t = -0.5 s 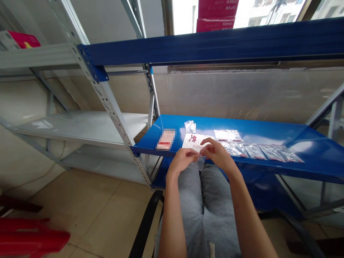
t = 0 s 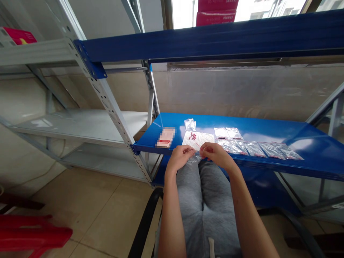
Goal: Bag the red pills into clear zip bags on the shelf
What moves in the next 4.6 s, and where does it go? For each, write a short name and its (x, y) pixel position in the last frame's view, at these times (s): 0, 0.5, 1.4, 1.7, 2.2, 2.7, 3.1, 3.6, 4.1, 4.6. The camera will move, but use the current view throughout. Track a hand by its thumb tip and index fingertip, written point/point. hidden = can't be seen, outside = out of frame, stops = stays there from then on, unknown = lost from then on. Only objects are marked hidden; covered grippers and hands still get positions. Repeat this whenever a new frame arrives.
clear zip bag: (196, 158) (195, 160) (191, 150) (188, 147) stops
left hand: (196, 151)/(196, 154) (195, 155)/(195, 159) (198, 152)/(191, 140) (194, 150)/(187, 143) (191, 151)/(185, 147) stops
right hand: (201, 153)/(200, 154) (199, 152)/(201, 154) (191, 146)/(194, 149) (194, 138)/(193, 140) (192, 137)/(189, 138) (191, 137)/(189, 139) (190, 140)/(188, 142) (193, 136)/(191, 137) stops

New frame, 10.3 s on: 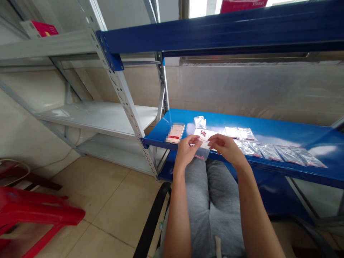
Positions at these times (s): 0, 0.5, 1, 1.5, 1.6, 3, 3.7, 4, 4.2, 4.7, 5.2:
clear zip bag: (203, 150) (212, 146) (206, 147) (208, 149) (207, 149) (212, 150) (214, 151) (217, 150) (223, 153) (269, 142) (274, 126)
left hand: (203, 142)/(201, 138) (204, 140)/(204, 141) (204, 137)/(204, 138) (204, 138)/(204, 140) (204, 138)/(203, 140) (208, 141)/(207, 143) (211, 141)/(211, 143) (214, 143)/(214, 145) (220, 146)/(220, 147) (243, 138)/(241, 139) (259, 133)/(258, 125)
right hand: (209, 143)/(208, 141) (215, 140)/(215, 142) (213, 141)/(214, 143) (215, 141)/(216, 144) (214, 142)/(215, 146) (213, 142)/(214, 143) (212, 142)/(213, 144) (216, 143)/(216, 148) (223, 146)/(221, 152) (256, 140)/(250, 131) (269, 134)/(268, 130)

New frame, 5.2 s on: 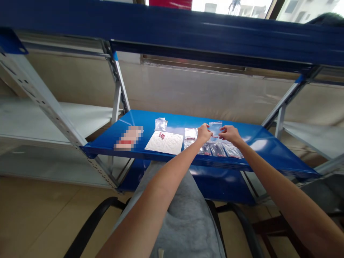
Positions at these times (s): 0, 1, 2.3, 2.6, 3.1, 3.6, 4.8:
clear zip bag: (216, 130) (213, 138) stops
clear zip bag: (161, 125) (161, 127) (155, 156) (158, 159) (160, 161) (151, 155) (148, 153)
left hand: (212, 135)/(211, 128) (160, 127)/(157, 122) (156, 154)/(158, 148) (157, 160)/(162, 153) (155, 163)/(161, 157) (156, 159)/(151, 146) (155, 154)/(150, 146)
right hand: (220, 136)/(220, 132) (171, 132)/(168, 128) (155, 155)/(161, 153) (160, 152)/(164, 145) (165, 152)/(165, 144) (156, 153)/(162, 154) (154, 148)/(156, 150)

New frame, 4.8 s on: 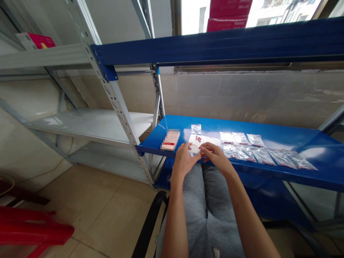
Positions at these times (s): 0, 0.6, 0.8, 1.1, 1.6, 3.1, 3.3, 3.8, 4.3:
clear zip bag: (195, 151) (191, 150) (192, 150) (193, 149) (194, 149) (192, 151) (191, 152) (188, 157) (189, 156)
right hand: (200, 147)/(200, 149) (200, 139)/(201, 141) (201, 140)/(201, 142) (200, 140)/(201, 144) (200, 140)/(199, 142) (197, 142)/(195, 144) (203, 137)/(200, 138) (202, 140)/(198, 140) (197, 140)/(196, 142)

